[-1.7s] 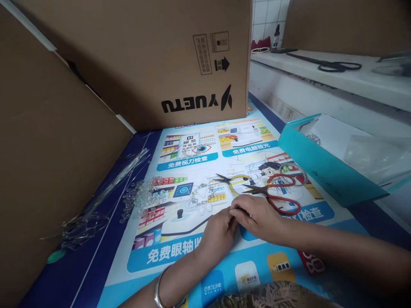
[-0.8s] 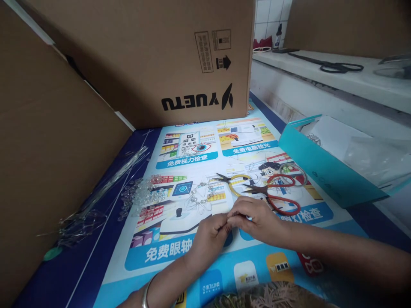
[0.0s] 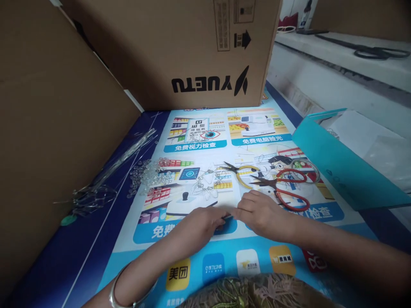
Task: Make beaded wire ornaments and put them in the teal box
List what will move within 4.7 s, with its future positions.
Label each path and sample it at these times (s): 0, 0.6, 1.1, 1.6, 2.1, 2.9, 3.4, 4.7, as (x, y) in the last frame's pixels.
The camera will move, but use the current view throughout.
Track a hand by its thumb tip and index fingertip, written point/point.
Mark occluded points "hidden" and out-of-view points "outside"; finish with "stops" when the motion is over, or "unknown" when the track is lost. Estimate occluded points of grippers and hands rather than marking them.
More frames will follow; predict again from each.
left hand: (220, 220)/(228, 227) (213, 217)/(213, 221) (213, 222)/(213, 226) (209, 186)/(213, 189) (210, 181)/(216, 184) (218, 174)/(219, 174) (214, 183)/(217, 178) (194, 205)/(197, 211)
right hand: (242, 216)/(234, 213) (234, 213)/(233, 213) (235, 214)/(233, 217) (232, 181)/(230, 184) (224, 181)/(221, 184) (221, 175)/(220, 176) (216, 185)/(218, 185) (240, 215)/(237, 217)

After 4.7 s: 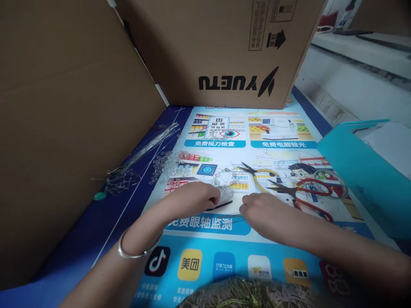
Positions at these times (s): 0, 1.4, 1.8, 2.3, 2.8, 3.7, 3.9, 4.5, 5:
thin wire with clear bead: hidden (241, 198) (239, 192) (238, 188) (239, 189) (211, 203) hidden hidden hidden
left hand: (211, 201)/(213, 208) (226, 208)/(230, 212) (223, 199)/(228, 203) (237, 189)/(235, 189) (239, 187)/(237, 189) (202, 204)/(204, 211) (211, 205)/(208, 210) (229, 206)/(228, 215) (234, 212)/(229, 220)
right hand: (256, 219)/(252, 221) (254, 207)/(254, 210) (251, 198)/(254, 203) (241, 191)/(242, 192) (243, 190)/(243, 191) (269, 233)/(262, 238) (265, 226)/(259, 229) (256, 212)/(258, 215) (254, 216)/(262, 218)

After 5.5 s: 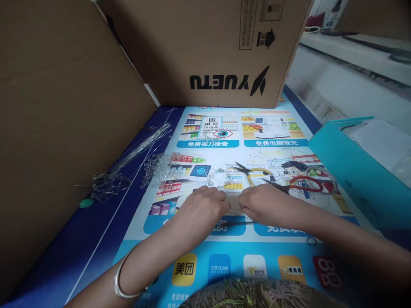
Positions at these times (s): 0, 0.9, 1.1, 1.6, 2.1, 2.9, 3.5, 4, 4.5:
thin wire with clear bead: (235, 209) (230, 190) (228, 187) (228, 184) (203, 203) hidden hidden hidden hidden
thin wire with clear bead: hidden hidden hidden hidden hidden (232, 207) (234, 199) (234, 199) (228, 190)
left hand: (221, 209)/(222, 215) (223, 188)/(224, 189) (225, 185)/(225, 185) (227, 184)/(226, 186) (198, 202)/(203, 208) (221, 209)/(221, 215) (222, 202)/(224, 204) (223, 205)/(225, 205) (221, 190)/(225, 192)
right hand: (247, 208)/(253, 212) (238, 191)/(237, 192) (232, 188)/(233, 187) (232, 184)/(232, 184) (247, 215)/(250, 217) (244, 214)/(245, 215) (244, 199)/(248, 206) (247, 200)/(248, 206) (235, 191)/(234, 195)

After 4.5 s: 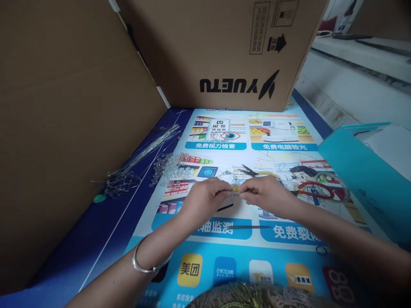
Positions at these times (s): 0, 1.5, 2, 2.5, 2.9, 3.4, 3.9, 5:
thin wire with clear bead: (236, 192) (206, 206) hidden hidden hidden hidden hidden hidden
thin wire with clear bead: hidden hidden hidden (244, 216) (244, 219) (244, 220) (242, 217) (236, 189)
left hand: (228, 192)/(233, 195) (201, 203)/(203, 210) (213, 205)/(207, 209) (229, 215)/(230, 222) (231, 222)/(229, 229) (230, 228)/(228, 236) (226, 217)/(228, 224) (237, 192)/(233, 195)
right hand: (243, 194)/(242, 198) (271, 239)/(267, 243) (267, 229)/(266, 235) (258, 218)/(259, 220) (258, 223)/(263, 227) (260, 227)/(266, 232) (255, 219)/(261, 223) (242, 192)/(239, 192)

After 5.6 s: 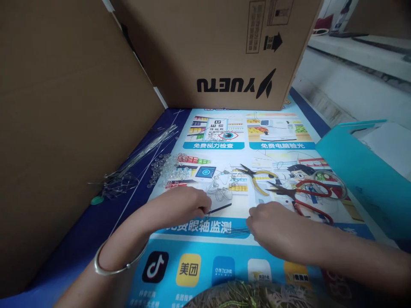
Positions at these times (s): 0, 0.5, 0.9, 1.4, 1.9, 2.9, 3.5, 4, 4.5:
thin wire with clear bead: hidden hidden (243, 218) (243, 217) (240, 208) (234, 192) (234, 189) (234, 189) (208, 212)
left hand: (203, 208)/(205, 217) (219, 209)/(215, 213) (238, 221)/(235, 228) (230, 215)/(231, 221) (224, 215)/(227, 217) (230, 192)/(230, 193) (234, 191)/(231, 193) (235, 192)/(231, 194) (200, 210)/(203, 218)
right hand: (260, 235)/(260, 235) (263, 223)/(262, 228) (261, 221)/(266, 224) (257, 218)/(262, 220) (258, 206)/(257, 211) (240, 194)/(239, 195) (238, 192)/(237, 192) (238, 191)/(238, 192) (267, 230)/(262, 237)

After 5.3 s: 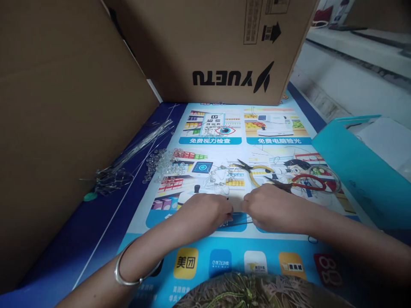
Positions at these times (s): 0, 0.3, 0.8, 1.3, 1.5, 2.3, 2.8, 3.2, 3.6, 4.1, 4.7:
thin wire with clear bead: (238, 211) (237, 208) (236, 199) (234, 190) (233, 187) (231, 185) (204, 209) hidden hidden hidden hidden
thin wire with clear bead: hidden hidden hidden hidden hidden hidden hidden hidden (238, 211) (236, 206) (234, 189)
left hand: (229, 213)/(227, 220) (221, 205)/(223, 211) (226, 205)/(226, 207) (221, 198)/(226, 202) (228, 190)/(229, 190) (233, 188)/(230, 191) (200, 206)/(206, 214) (214, 203)/(213, 207) (225, 211)/(224, 219) (219, 206)/(221, 212) (222, 193)/(227, 197)
right hand: (256, 214)/(254, 214) (253, 209)/(253, 212) (248, 202)/(251, 206) (249, 195)/(248, 199) (240, 187)/(239, 190) (235, 185)/(235, 186) (267, 225)/(261, 231) (259, 216)/(257, 221) (257, 215)/(258, 216) (249, 207)/(254, 210) (247, 195)/(247, 200)

